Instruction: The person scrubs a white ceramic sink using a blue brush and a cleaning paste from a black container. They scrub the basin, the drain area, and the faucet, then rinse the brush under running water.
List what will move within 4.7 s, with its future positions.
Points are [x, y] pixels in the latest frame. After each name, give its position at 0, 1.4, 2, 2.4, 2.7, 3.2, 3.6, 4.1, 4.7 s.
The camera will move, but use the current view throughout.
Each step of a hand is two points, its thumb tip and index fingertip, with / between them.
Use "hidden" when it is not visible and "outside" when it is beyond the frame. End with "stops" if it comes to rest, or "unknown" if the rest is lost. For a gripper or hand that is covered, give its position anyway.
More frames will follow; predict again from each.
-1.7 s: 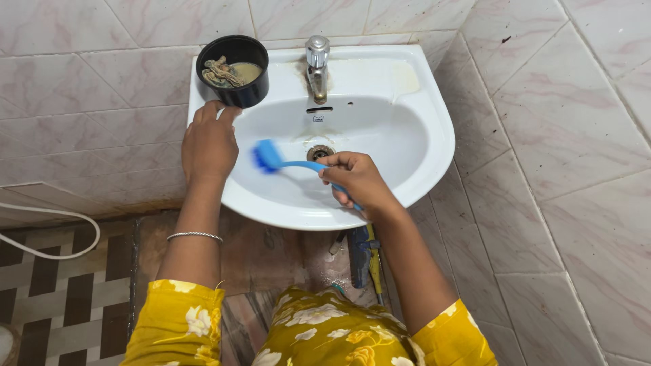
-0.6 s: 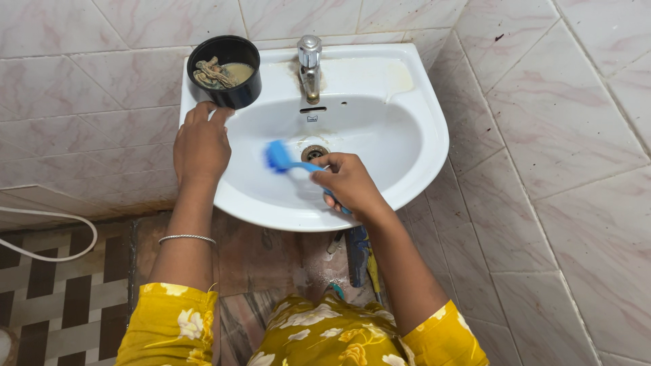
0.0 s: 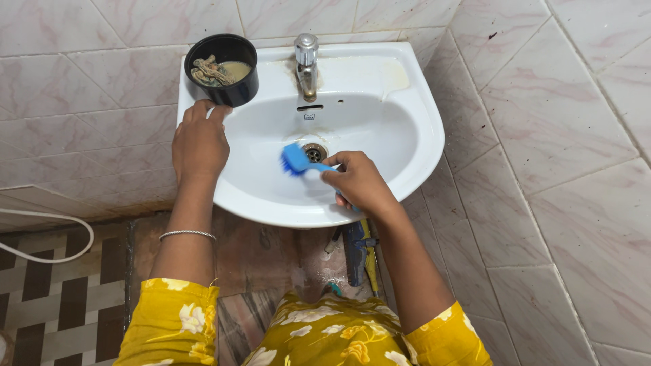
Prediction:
blue scrub brush: [316, 167] [256, 67] [233, 60] [253, 61] [309, 131] [325, 169] [309, 175] [335, 166] [315, 174]
left hand: [221, 127]/[228, 109] [223, 125]/[208, 92] [226, 128]/[209, 92] [229, 130]/[211, 96] [225, 126]/[215, 100] [224, 124]/[220, 105] stops
right hand: [321, 176]/[317, 171] [259, 80]/[263, 71] [245, 69]/[255, 72] [254, 73]/[261, 67] [333, 147]/[329, 138] [328, 177]/[333, 170] [324, 180]/[322, 180] [340, 175]/[346, 168] [328, 178]/[329, 178]

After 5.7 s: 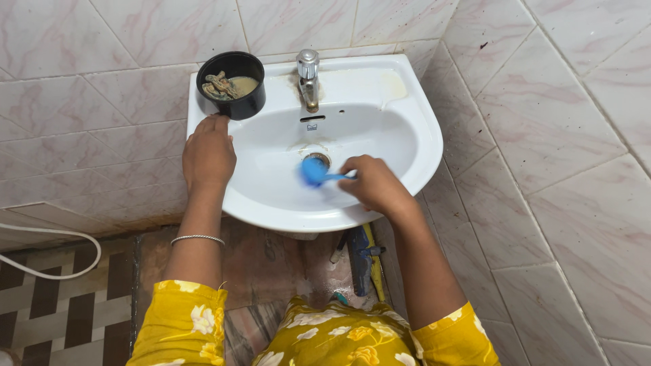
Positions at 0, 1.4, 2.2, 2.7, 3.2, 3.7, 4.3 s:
blue scrub brush: [337, 177] [365, 165] [313, 182] [306, 183] [320, 185] [354, 167] [334, 173]
right hand: [341, 185]/[344, 176] [374, 178]/[371, 171] [335, 190]/[326, 184] [330, 191]/[317, 181] [342, 191]/[333, 186] [379, 177]/[377, 162] [348, 180]/[351, 166]

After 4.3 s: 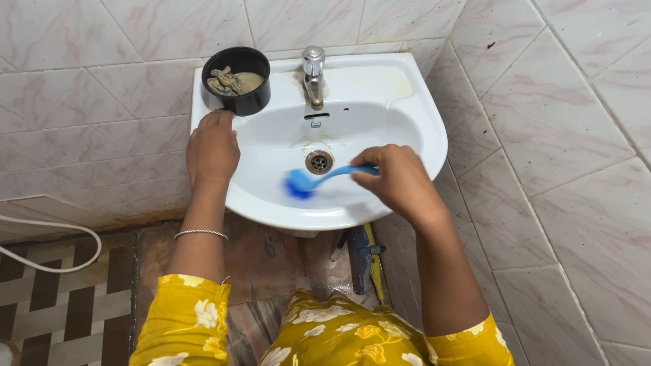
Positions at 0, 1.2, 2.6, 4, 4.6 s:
blue scrub brush: [339, 172] [385, 158] [355, 157] [316, 166] [328, 162]
right hand: [352, 178]/[356, 165] [395, 166]/[393, 155] [362, 167]/[361, 156] [332, 177]/[331, 168] [330, 173]/[332, 162]

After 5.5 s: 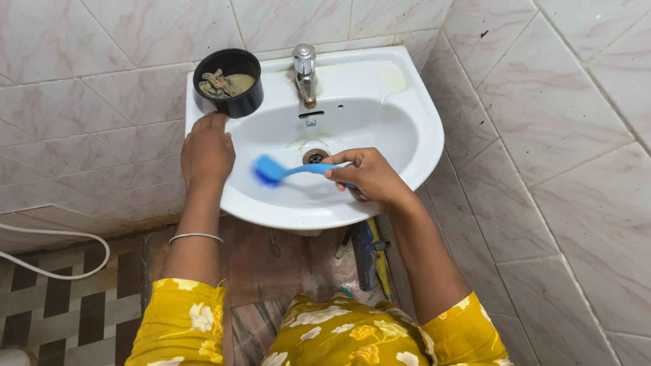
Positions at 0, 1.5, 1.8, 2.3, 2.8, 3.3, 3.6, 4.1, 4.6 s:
blue scrub brush: [306, 169] [322, 182] [371, 149] [379, 162] [311, 185] [330, 185] [371, 165] [355, 175] [315, 182]
right hand: [330, 177]/[324, 169] [332, 197]/[331, 182] [370, 170]/[376, 153] [373, 171]/[378, 154] [330, 189]/[325, 187] [350, 199]/[347, 187] [365, 176]/[370, 158] [352, 184]/[354, 167] [330, 192]/[327, 184]

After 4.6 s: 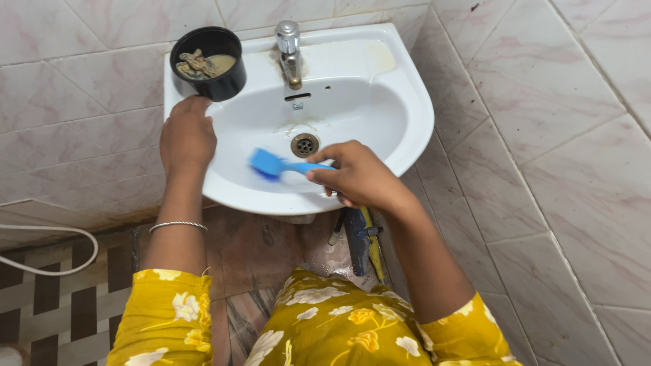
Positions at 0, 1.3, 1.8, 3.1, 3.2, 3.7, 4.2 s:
blue scrub brush: [301, 168] [277, 155] [297, 151] [301, 158] [304, 161] [298, 161] [311, 157]
right hand: [317, 178]/[314, 170] [298, 162]/[293, 158] [307, 154]/[306, 157] [314, 163]/[310, 161] [315, 165]/[310, 162] [314, 164]/[308, 161] [323, 162]/[323, 158]

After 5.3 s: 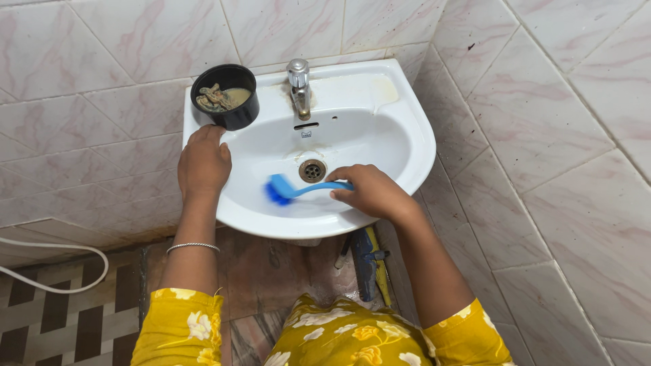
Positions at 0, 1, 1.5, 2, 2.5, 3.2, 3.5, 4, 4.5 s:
blue scrub brush: [314, 187] [312, 191] [324, 190] [344, 183] [354, 180] [294, 192] [314, 186] [289, 189] [312, 151]
right hand: [330, 196]/[327, 183] [342, 196]/[333, 182] [347, 200]/[341, 183] [355, 191]/[352, 180] [364, 190]/[361, 180] [319, 198]/[308, 192] [321, 194]/[315, 185] [302, 199]/[294, 187] [324, 177]/[324, 160]

